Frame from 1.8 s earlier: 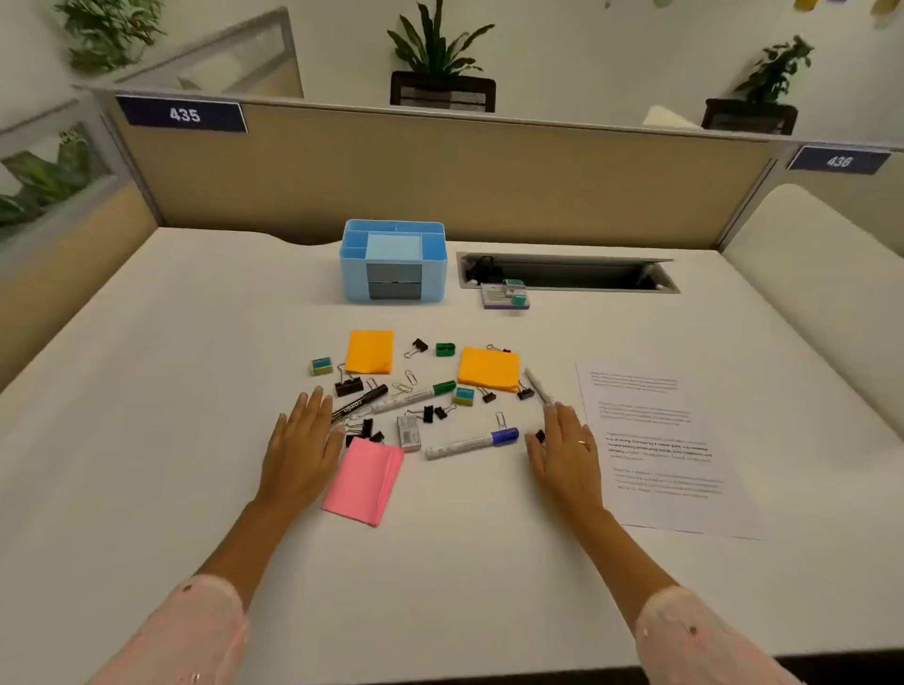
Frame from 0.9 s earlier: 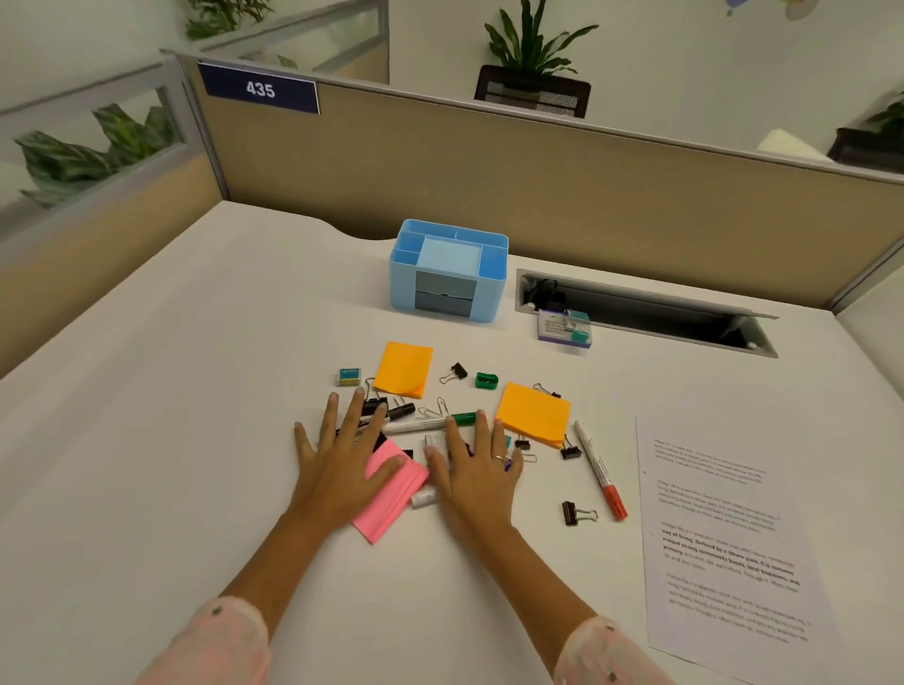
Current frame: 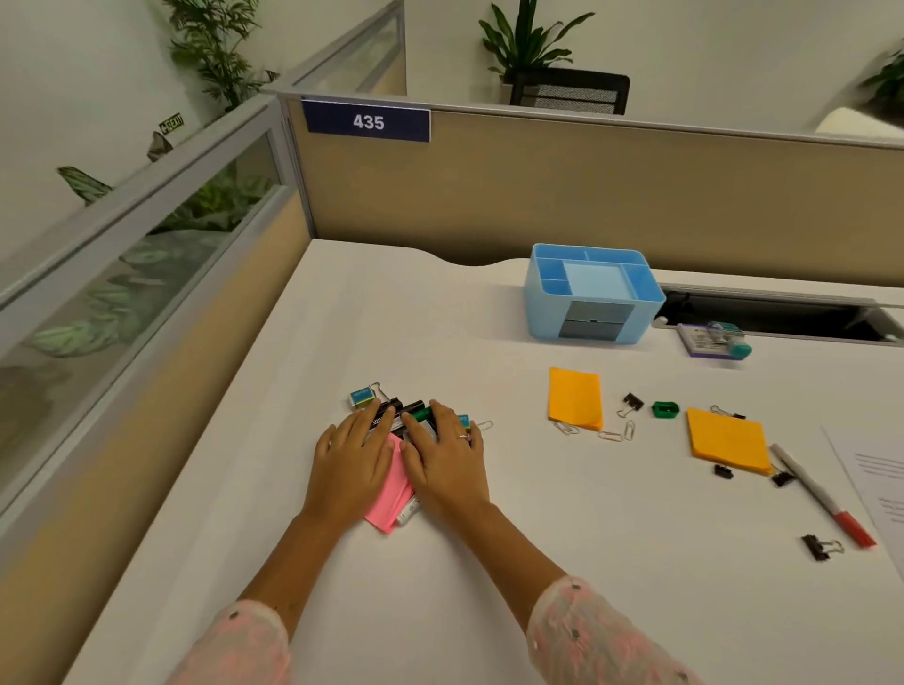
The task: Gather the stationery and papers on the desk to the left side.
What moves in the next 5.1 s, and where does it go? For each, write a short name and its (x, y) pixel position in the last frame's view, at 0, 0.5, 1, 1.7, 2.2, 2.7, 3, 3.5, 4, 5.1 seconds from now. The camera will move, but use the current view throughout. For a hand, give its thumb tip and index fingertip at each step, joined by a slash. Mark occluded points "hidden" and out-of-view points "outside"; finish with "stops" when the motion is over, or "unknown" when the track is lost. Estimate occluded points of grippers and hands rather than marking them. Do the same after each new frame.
pink sticky note pad: (390, 489) (337, 480) (316, 475) (316, 475) (316, 475) (316, 475) (334, 474) (335, 485) (327, 485) (340, 488)
orange sticky note pad: (575, 397) (575, 397) (575, 397) (589, 388) (595, 398) (532, 418) (451, 418) (382, 403) (369, 396) (408, 401)
orange sticky note pad: (729, 439) (729, 439) (729, 439) (729, 439) (662, 409) (589, 412) (509, 410) (403, 381) (393, 375) (424, 381)
blue-capped white marker: (410, 510) (351, 502) (362, 489) (376, 471) stops
green-capped white marker: (420, 415) (360, 406) (329, 417) (329, 417) (329, 417) (329, 417) (329, 417) (322, 402) (309, 398) (334, 408)
black marker: (325, 410) (325, 410) (325, 410) (325, 410) (325, 410) (325, 410) (325, 410) (314, 401) (300, 400) (326, 410)
red-capped white marker: (822, 494) (822, 494) (822, 494) (762, 431) (683, 410) (605, 388) (527, 382) (403, 358) (382, 348) (429, 372)
green pencil sharpener: (665, 410) (665, 410) (665, 410) (665, 410) (628, 428) (554, 458) (485, 463) (406, 466) stops
small blue-yellow eraser: (362, 397) (301, 393) (291, 392) stops
small blue-yellow eraser: (463, 422) (403, 408) (390, 406) (371, 404) stops
black binder clip: (631, 403) (631, 403) (631, 403) (631, 403) (619, 412) (567, 426) (494, 422) hidden hidden hidden
large black binder clip: (390, 405) (329, 400) (318, 392) stops
small black binder clip: (723, 472) (723, 472) (723, 472) (723, 472) (676, 468) hidden hidden hidden hidden hidden
silver paper clip: (484, 425) (441, 420) (441, 420) (441, 420) (441, 420) hidden hidden hidden hidden hidden
left hand: (387, 442)/(386, 417) (325, 434)/(325, 413) (411, 418)/(423, 388) (637, 423)/(611, 391) (624, 430)/(608, 396) (509, 421)/(494, 384) (310, 431)/(300, 404) (312, 443)/(292, 410) (306, 437)/(283, 410) (588, 489)/(571, 449)
right hand: (408, 438)/(407, 409) (346, 432)/(348, 402) (522, 424)/(533, 390) (762, 451)/(780, 429) (675, 419)/(680, 396) (573, 424)/(596, 406) (492, 419)/(520, 400) (394, 382)/(420, 368) (389, 369)/(410, 342) (775, 496)/(780, 471)

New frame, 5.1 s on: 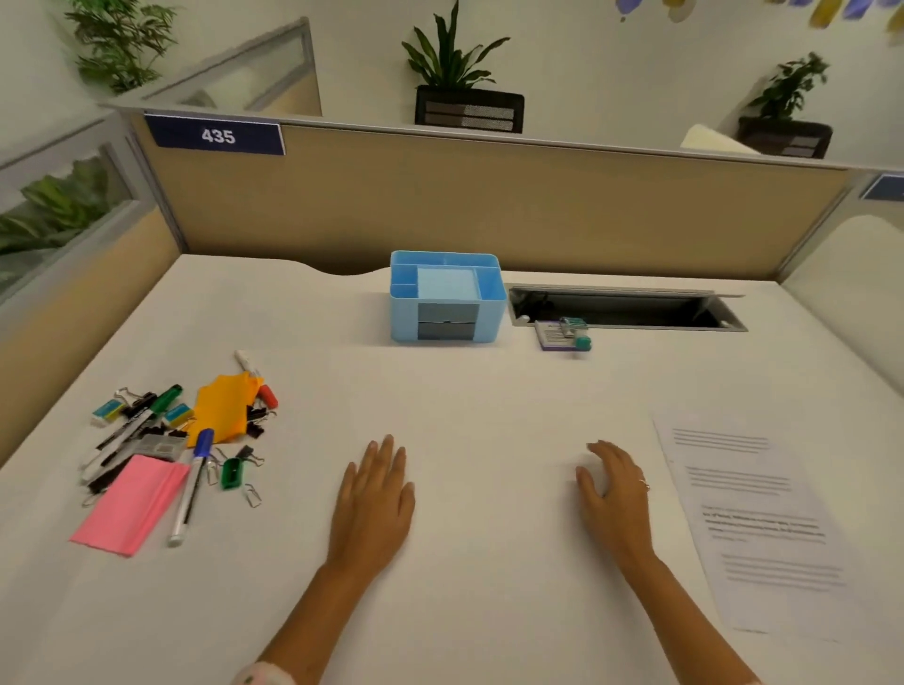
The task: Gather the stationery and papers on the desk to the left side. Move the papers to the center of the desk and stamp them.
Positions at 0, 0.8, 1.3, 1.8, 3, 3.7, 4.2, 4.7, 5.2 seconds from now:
printed paper sheet: (756, 516) (662, 483) (598, 478) (598, 477) (473, 460) (470, 461) (452, 463) stops
left hand: (407, 482)/(399, 445) (409, 483)/(394, 443) (410, 478)/(393, 446) (408, 479)/(392, 447) (422, 498)/(410, 452) (411, 491)/(408, 453) (415, 482)/(399, 439) (514, 366)/(501, 334) (557, 342)/(543, 308)
right hand: (582, 472)/(589, 448) (613, 459)/(628, 431) (606, 430)/(636, 413) (615, 461)/(663, 458) (535, 445)/(542, 453) (552, 475)/(542, 457) (559, 465)/(557, 437) (580, 370)/(594, 358) (572, 338)/(583, 333)

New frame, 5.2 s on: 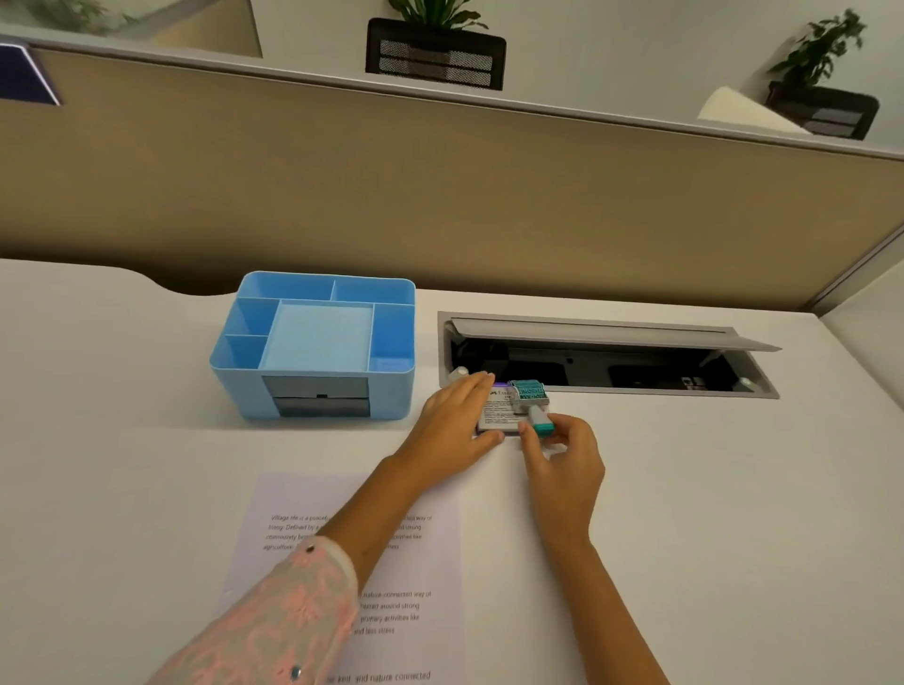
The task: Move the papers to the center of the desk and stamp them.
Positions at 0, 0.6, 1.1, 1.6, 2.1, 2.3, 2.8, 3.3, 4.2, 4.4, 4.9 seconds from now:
teal-handled stamp: (533, 405) (570, 413) (527, 386) (530, 397) (528, 391) (533, 397) (532, 394) (565, 432) (574, 489) (562, 527) (545, 637)
left hand: (506, 426)/(490, 367) (490, 363)/(491, 356) (481, 349)/(483, 359) (479, 348)/(476, 369) (482, 348)/(478, 362) (486, 349)/(486, 373) (484, 361)/(496, 367) (500, 399)/(497, 379) (453, 462)/(450, 416) (311, 564)/(312, 495) outside
right hand: (528, 426)/(546, 416) (581, 411)/(597, 396) (515, 377)/(536, 367) (513, 400)/(538, 380) (515, 391)/(538, 374) (516, 399)/(542, 378) (520, 392)/(540, 376) (567, 436)/(588, 418) (574, 510)/(596, 501) (564, 550)/(584, 537) (552, 673)/(571, 648)

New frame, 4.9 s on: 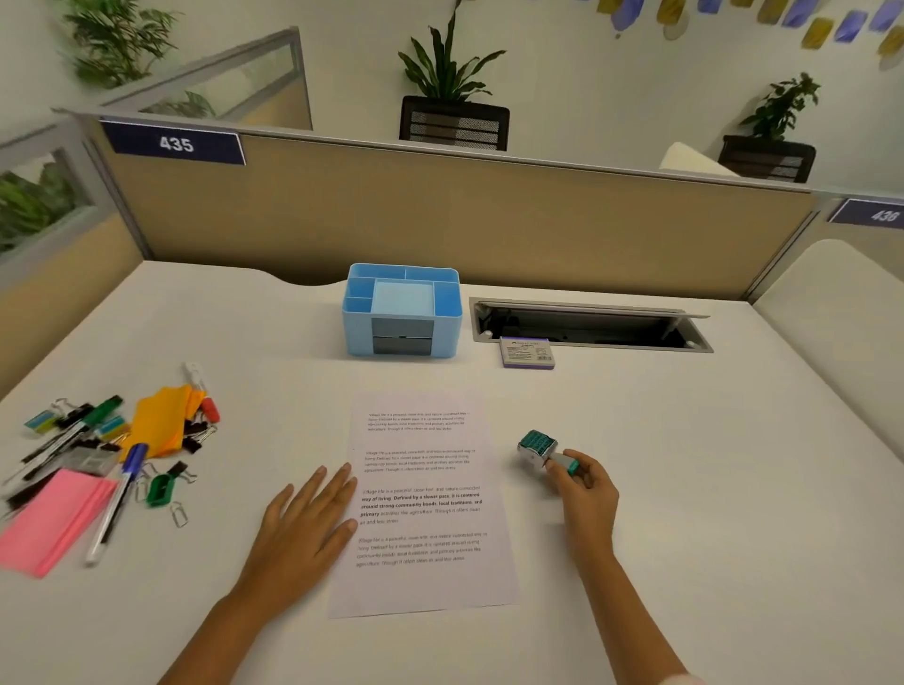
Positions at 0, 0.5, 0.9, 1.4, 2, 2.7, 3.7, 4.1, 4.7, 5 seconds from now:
teal-handled stamp: (547, 453) (549, 423) (535, 419) (502, 439) (487, 473) (492, 569) (489, 575) (490, 578) (501, 567) (563, 507)
right hand: (551, 464)/(561, 452) (563, 423)/(554, 422) (530, 423)/(503, 417) (500, 432)/(519, 418) (474, 475)/(501, 457) (480, 572)/(500, 552) (480, 581)/(492, 559) (482, 581)/(492, 563) (493, 568)/(505, 549) (561, 497)/(567, 494)

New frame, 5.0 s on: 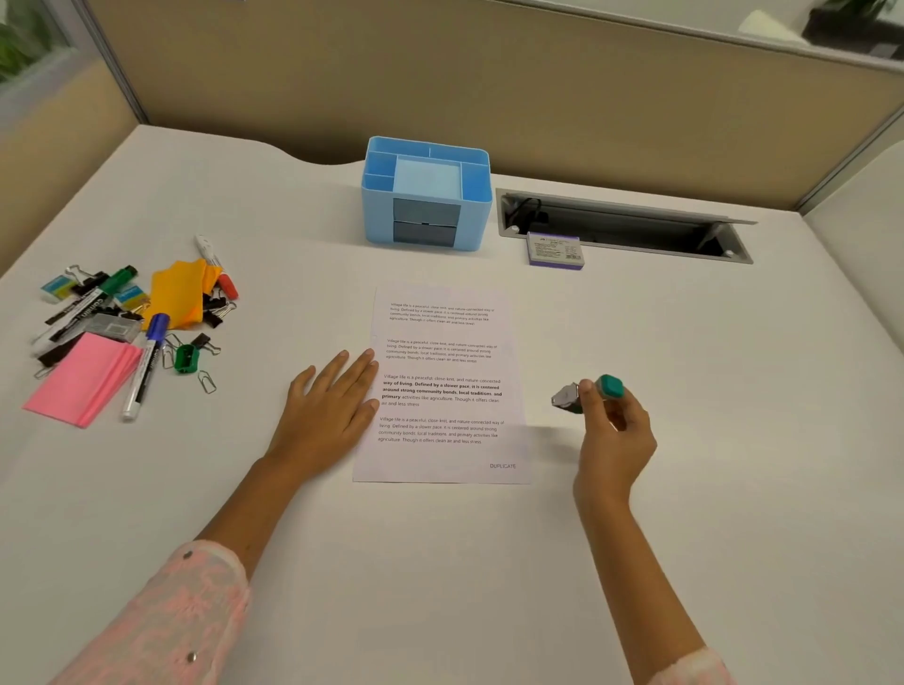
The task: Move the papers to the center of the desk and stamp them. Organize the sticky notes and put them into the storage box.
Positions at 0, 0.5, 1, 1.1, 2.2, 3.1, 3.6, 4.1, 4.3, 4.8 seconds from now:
teal-handled stamp: (589, 393) (572, 340) (577, 255) (575, 253) (569, 246) stops
left hand: (371, 400)/(371, 362) (376, 360)/(372, 325) (392, 316)/(386, 290) (392, 315)/(386, 290) (384, 328)/(376, 299) (363, 417)/(366, 377) (354, 416)/(356, 375) (104, 381)/(115, 368) (62, 393)/(23, 387) (55, 392)/(14, 395)
right hand: (588, 383)/(593, 381) (573, 344)/(582, 340) (570, 259)/(584, 261) (569, 255)/(583, 259) (533, 324)/(554, 308) (530, 423)/(524, 399) (546, 401)/(549, 381) (298, 404)/(288, 383) (251, 405)/(243, 386) (229, 335)/(225, 319)

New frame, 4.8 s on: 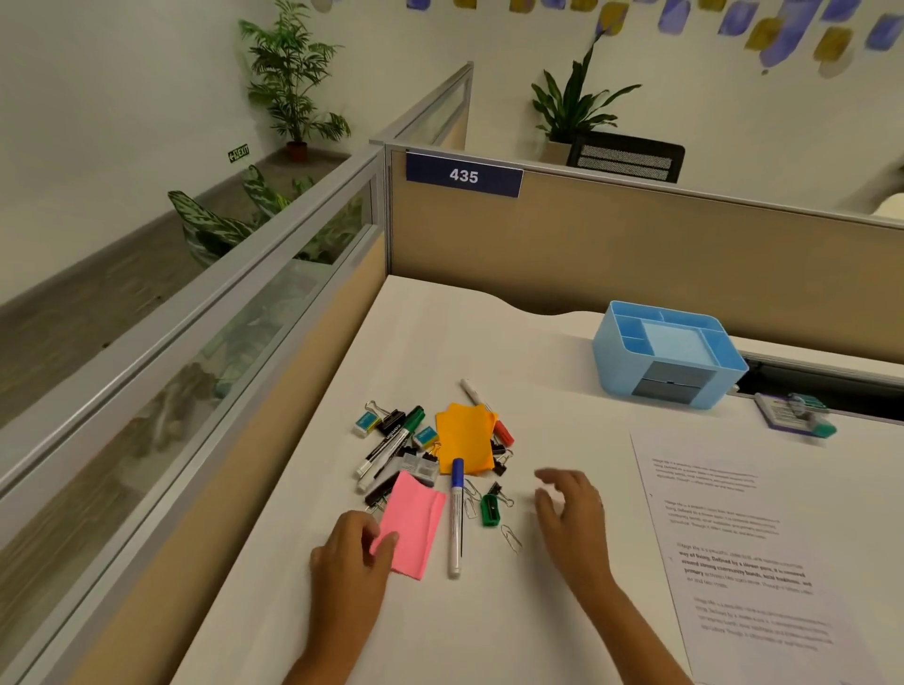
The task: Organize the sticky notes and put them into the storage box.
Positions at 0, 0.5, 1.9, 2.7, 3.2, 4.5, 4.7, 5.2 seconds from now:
pink sticky note pad: (408, 524) (409, 495) (458, 492) (457, 482) (470, 483) (377, 490) (375, 490) (389, 469)
orange sticky note pad: (463, 439) (461, 440) (458, 443) (486, 440) (479, 442) (422, 487) (421, 487) (434, 476)
orange sticky note pad: (489, 422) hidden hidden hidden hidden (464, 439) (462, 435) (482, 420)
left hand: (398, 540)/(380, 543) (383, 496)/(375, 481) (413, 429)/(413, 413) (438, 402)/(447, 406) (466, 433)/(450, 413) (403, 476)/(398, 455) (401, 476)/(395, 455) (407, 455)/(406, 433)
right hand: (542, 493)/(535, 475) (461, 452)/(463, 398) (488, 431)/(500, 410) (513, 434)/(531, 423) (488, 456)/(522, 425) (459, 449)/(465, 397) (461, 424)/(466, 388) (510, 385)/(508, 380)

